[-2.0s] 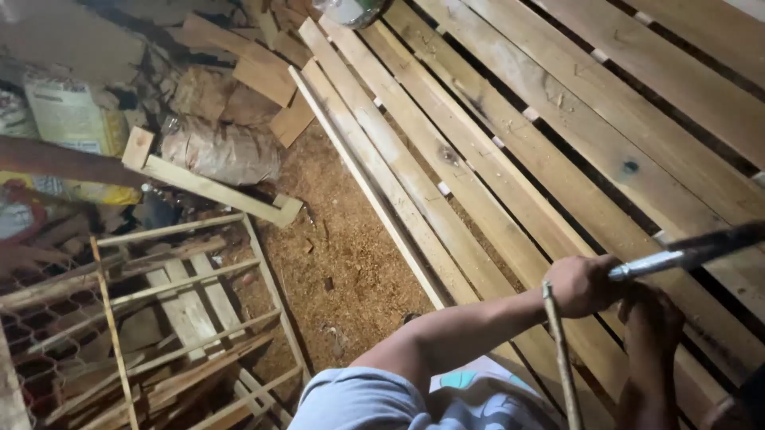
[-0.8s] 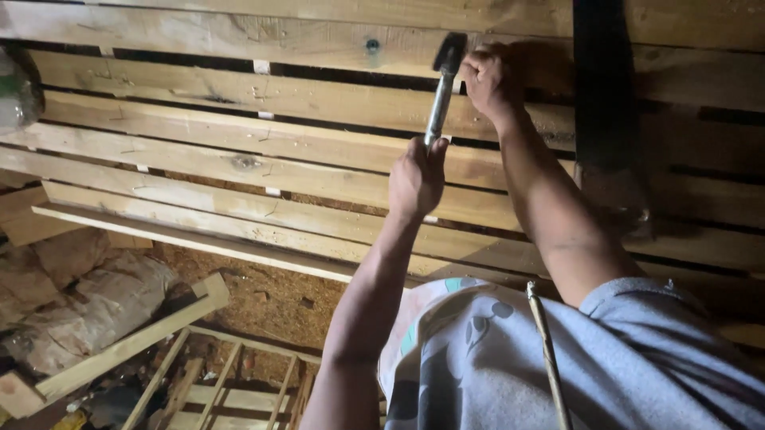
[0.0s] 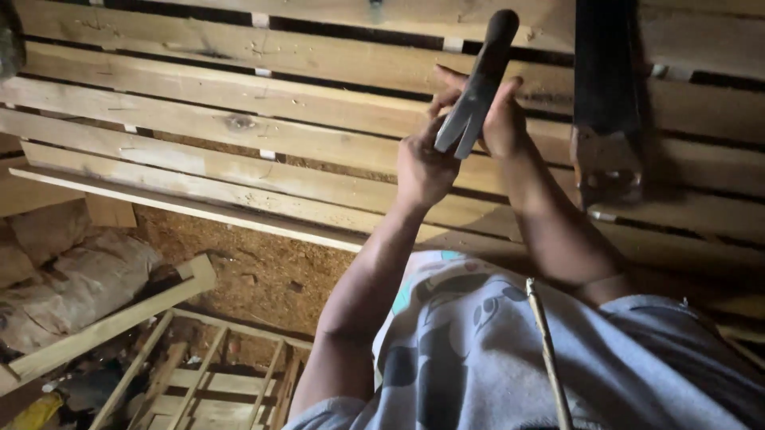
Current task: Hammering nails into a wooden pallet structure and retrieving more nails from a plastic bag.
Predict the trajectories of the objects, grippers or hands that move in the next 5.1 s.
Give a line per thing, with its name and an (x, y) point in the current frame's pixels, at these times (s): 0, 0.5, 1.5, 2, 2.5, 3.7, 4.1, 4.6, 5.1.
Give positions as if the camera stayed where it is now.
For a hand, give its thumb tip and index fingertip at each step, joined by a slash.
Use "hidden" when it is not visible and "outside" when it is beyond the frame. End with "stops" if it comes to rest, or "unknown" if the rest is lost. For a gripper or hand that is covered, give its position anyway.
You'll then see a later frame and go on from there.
claw hammer with silver handle: (473, 102) (470, 135) (442, 117) (434, 122) (451, 159) (381, 190) (414, 175) (425, 178) (429, 180)
left hand: (452, 147)/(456, 125) (458, 173)/(457, 154) (434, 162)/(427, 170) (429, 151)/(427, 172) (445, 200)/(438, 187) (394, 216)/(387, 228) (413, 214)/(410, 219) (419, 216)/(413, 217) (434, 215)/(426, 220)
right hand: (519, 83)/(435, 70) (463, 129)/(433, 131) (459, 57)/(455, 73) (459, 76)/(461, 84) (422, 161)/(410, 163) (441, 124)/(439, 122) (441, 131)/(439, 134) (444, 128)/(443, 135) (464, 204)/(411, 165)

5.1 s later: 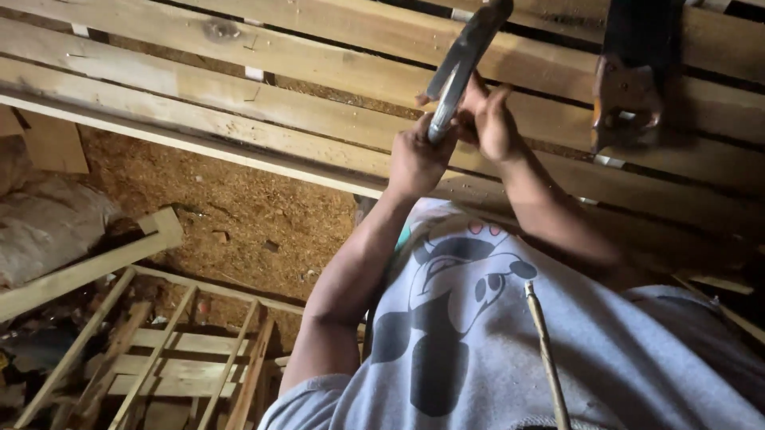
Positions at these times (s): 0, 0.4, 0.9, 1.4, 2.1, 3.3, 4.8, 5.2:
claw hammer with silver handle: (454, 86) (461, 104) (421, 117) (417, 137) (424, 141) (443, 146) (415, 191) (405, 199)
left hand: (456, 128)/(445, 136) (457, 145)/(442, 150) (433, 163)/(431, 166) (414, 175)/(404, 185) (417, 166)/(409, 181) (440, 190)/(436, 183) (398, 231)/(392, 234) (407, 238)/(395, 232)
right hand: (507, 98)/(437, 64) (489, 118)/(440, 77) (443, 139)/(443, 151) (445, 100)/(442, 110) (492, 96)/(465, 96) (443, 179)/(411, 127) (440, 145)/(444, 158) (470, 162)/(448, 150)

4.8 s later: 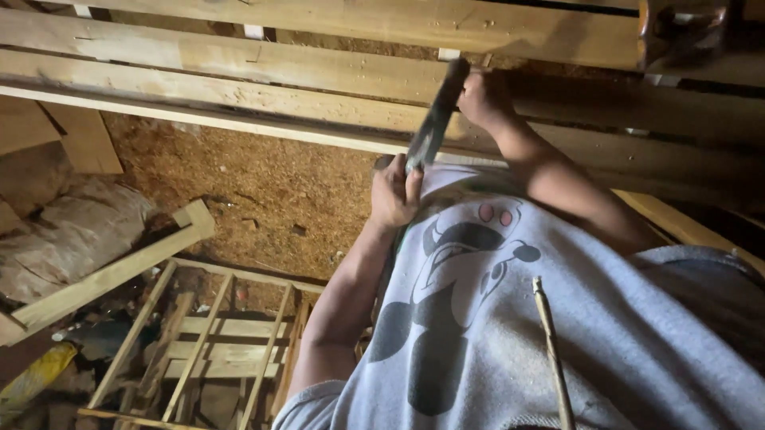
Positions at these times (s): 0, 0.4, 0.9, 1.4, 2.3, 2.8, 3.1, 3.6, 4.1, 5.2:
claw hammer with silver handle: (434, 123) (425, 129) (447, 170) (493, 143) (619, 27) outside outside outside outside outside
left hand: (418, 170)/(412, 177) (429, 181)/(416, 178) (450, 239)/(434, 241) (509, 207)/(506, 211) (684, 99)/(674, 106) outside outside outside outside outside
right hand: (459, 83)/(465, 97) (495, 81)/(468, 73) (529, 234)/(460, 192) (553, 155)/(538, 168) (708, 74)/(709, 60) outside outside outside outside outside

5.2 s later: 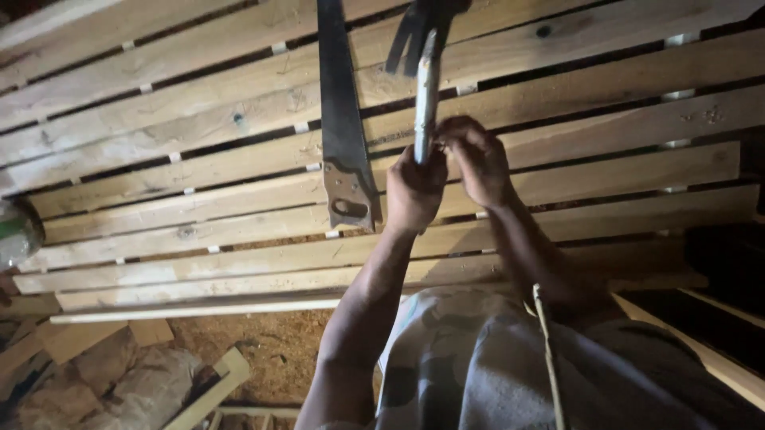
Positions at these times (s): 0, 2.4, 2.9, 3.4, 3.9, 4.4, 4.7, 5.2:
claw hammer with silver handle: (426, 96) (169, 276) stops
clear and green plastic bag of nails: (16, 234) (16, 234) (1, 240) (7, 259) (87, 193) (95, 206) (93, 208) (106, 203)
left hand: (443, 154)/(436, 161) (147, 314)/(150, 320) outside outside (45, 250)/(52, 245) (4, 222)/(4, 218) outside (49, 211)/(47, 200)

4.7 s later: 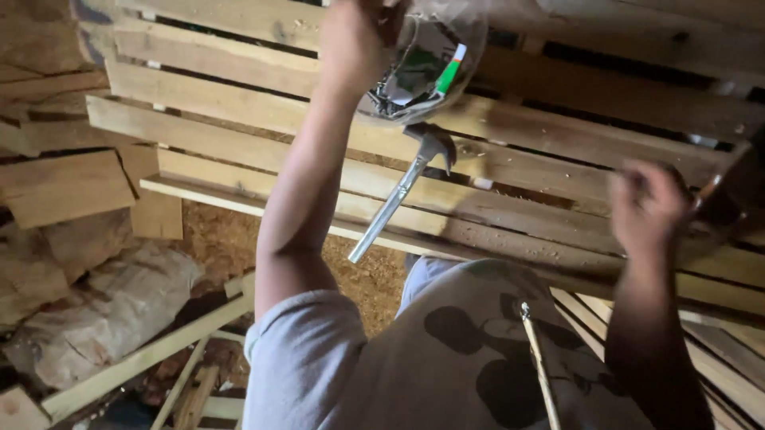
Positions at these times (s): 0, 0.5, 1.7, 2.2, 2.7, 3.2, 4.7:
clear and green plastic bag of nails: (421, 62) (399, 44) (419, 44) (424, 45) (422, 37) (420, 42) (419, 50)
left hand: (402, 7)/(395, 9) (453, 44)/(448, 24) (432, 33)/(430, 36) (433, 60)/(420, 68) (437, 27)/(447, 26) (411, 53)/(414, 50) (433, 52)/(432, 55)
right hand: (621, 176)/(629, 165) (438, 102)/(450, 43) (440, 91)/(441, 82) (443, 95)/(445, 83) (435, 93)/(438, 88) (435, 91)/(443, 84) (436, 90)/(446, 85)

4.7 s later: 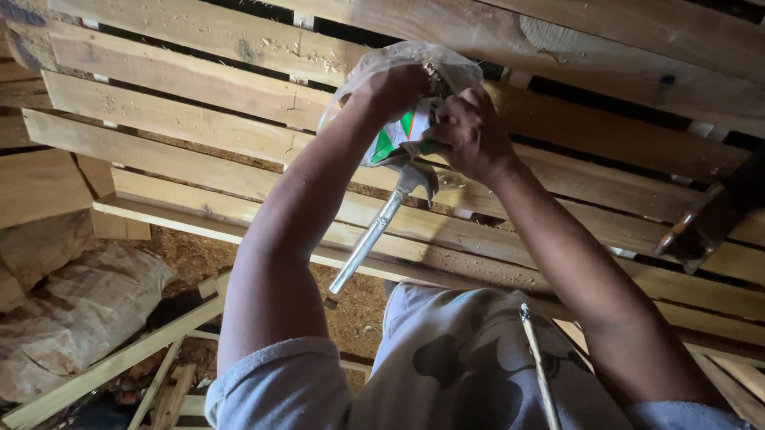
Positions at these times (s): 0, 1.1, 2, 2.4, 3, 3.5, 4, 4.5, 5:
claw hammer with silver handle: (385, 219) (385, 219) (385, 219) (385, 219) (385, 219) (385, 219) (385, 219) (385, 219) (382, 200)
clear and green plastic bag of nails: (403, 104) (405, 103) (403, 104) (407, 105) (389, 125) stops
handful of nails: hidden hidden hidden hidden (398, 109) (431, 127) (443, 133) hidden hidden
left hand: (418, 90)/(417, 91) (416, 74)/(421, 72) (431, 77)/(429, 61) (408, 111)/(403, 113) (398, 118)/(398, 133) (342, 129)/(348, 118) (418, 168)/(420, 165) (417, 237)/(404, 229) (387, 252)/(370, 229)
right hand: (420, 142)/(431, 138) (433, 132)/(432, 138) (411, 158)/(425, 140) (428, 158)/(434, 133) (485, 100)/(395, 60) (519, 92)/(416, 85) (534, 102)/(431, 89) (409, 219)/(421, 220) (513, 271)/(507, 268)

